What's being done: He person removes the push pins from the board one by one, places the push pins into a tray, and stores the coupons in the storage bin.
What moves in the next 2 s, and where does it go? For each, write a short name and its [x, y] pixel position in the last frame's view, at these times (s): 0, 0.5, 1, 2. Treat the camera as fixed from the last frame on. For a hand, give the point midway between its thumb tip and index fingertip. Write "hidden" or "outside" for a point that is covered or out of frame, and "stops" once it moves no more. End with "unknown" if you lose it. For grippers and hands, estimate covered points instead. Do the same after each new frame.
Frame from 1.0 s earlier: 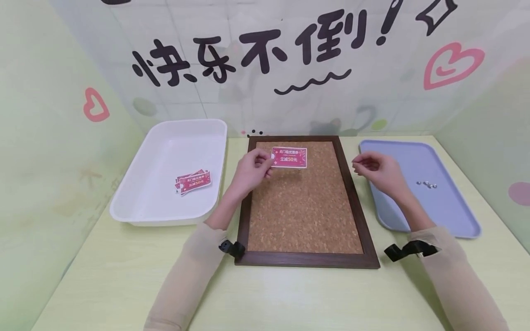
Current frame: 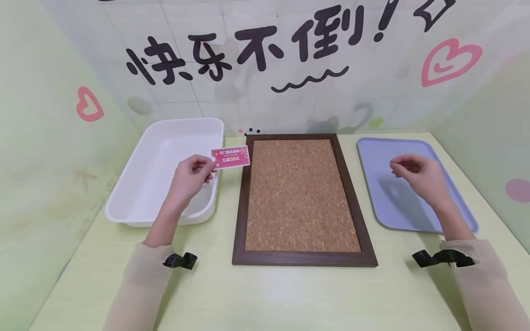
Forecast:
pink coupon: [230, 157] [206, 165] [191, 172] [191, 181]
small metal push pin: [393, 169] [410, 175] [423, 181] [422, 184]
left hand: [214, 164] [189, 173] [175, 178] [174, 188]
right hand: [395, 165] [414, 170] [428, 178] [427, 185]

